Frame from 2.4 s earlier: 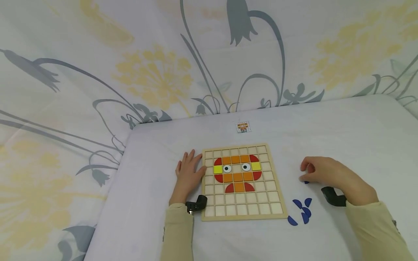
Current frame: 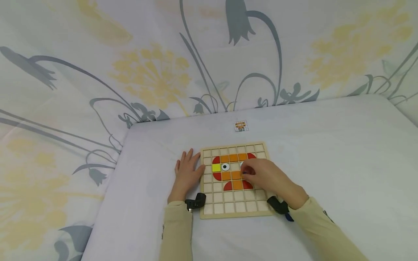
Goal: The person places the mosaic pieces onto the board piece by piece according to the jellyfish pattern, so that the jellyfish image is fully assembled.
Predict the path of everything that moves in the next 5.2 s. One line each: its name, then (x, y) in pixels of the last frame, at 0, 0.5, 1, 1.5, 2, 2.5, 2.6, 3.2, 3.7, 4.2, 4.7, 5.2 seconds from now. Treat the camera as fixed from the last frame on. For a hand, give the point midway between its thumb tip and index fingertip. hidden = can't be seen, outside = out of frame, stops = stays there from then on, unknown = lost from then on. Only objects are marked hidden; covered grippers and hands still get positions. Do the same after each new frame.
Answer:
blue semicircle mosaic piece: (246, 177) (238, 177) (230, 189) (227, 196) stops
right hand: (243, 175) (237, 178) (230, 185) (227, 192) (227, 193) (228, 196) (228, 197) (228, 196) (238, 183) (259, 178) (290, 184) (302, 193)

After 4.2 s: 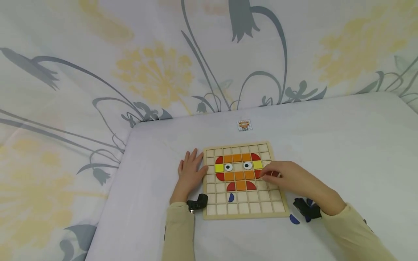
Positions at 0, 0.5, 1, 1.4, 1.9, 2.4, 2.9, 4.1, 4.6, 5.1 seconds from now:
blue semicircle mosaic piece: (309, 202) (309, 202) (310, 201) (309, 196) (296, 189) (283, 182) (249, 190) (232, 207) stops
right hand: (263, 179) (295, 186) (308, 195) (304, 199) (303, 192) (280, 185) (248, 192) (232, 207) (238, 200) (270, 175)

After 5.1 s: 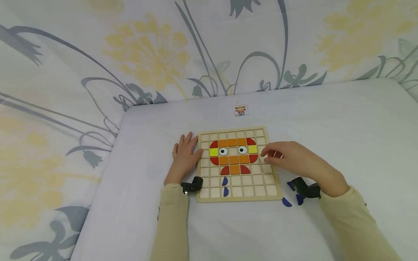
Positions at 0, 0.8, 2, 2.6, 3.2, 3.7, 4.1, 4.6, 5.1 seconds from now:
blue semicircle mosaic piece: (291, 185) (291, 185) (288, 172) (273, 165) (238, 174) (237, 177) stops
right hand: (264, 159) (284, 173) (288, 174) (270, 170) (238, 175) (235, 179) stops

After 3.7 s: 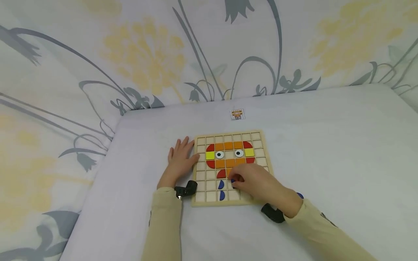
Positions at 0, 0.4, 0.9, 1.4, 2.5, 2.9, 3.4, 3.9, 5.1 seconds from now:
blue semicircle mosaic piece: (298, 204) (298, 204) (298, 204) (298, 204) (298, 204) (298, 204) (299, 195) hidden (249, 170)
blue semicircle mosaic piece: (300, 195) (300, 195) (300, 195) (300, 195) (300, 195) (298, 193) (296, 191) (292, 184) hidden
right hand: (232, 182) (231, 183) (232, 183) (232, 185) (272, 178) (292, 192) (294, 195) (292, 186) (243, 175)

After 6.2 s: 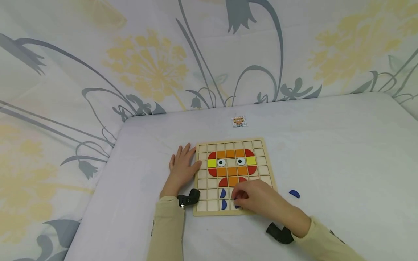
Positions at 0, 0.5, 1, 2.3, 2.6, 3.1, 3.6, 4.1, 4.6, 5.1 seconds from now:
blue semicircle mosaic piece: (295, 194) (295, 194) (295, 194) (295, 194) (294, 192) (294, 191) (275, 184) (247, 185) (245, 190) (246, 190)
right hand: (235, 200) (234, 202) (236, 208) (277, 181) (286, 188) (292, 192) (273, 185) (248, 186) (245, 191) (245, 193)

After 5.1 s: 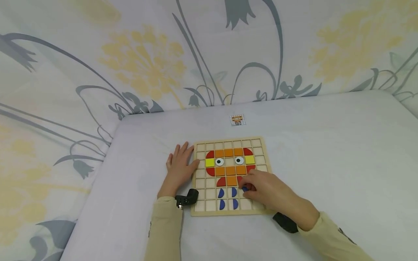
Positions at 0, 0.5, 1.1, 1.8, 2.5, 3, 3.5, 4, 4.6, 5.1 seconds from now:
blue semicircle mosaic piece: (286, 216) (286, 216) (286, 216) (286, 216) (287, 211) (277, 212) (255, 202) (250, 204) (247, 200) (246, 203)
right hand: (243, 192) (243, 189) (256, 186) (279, 204) (286, 215) (278, 212) (255, 200) (250, 204) (246, 203) (244, 201)

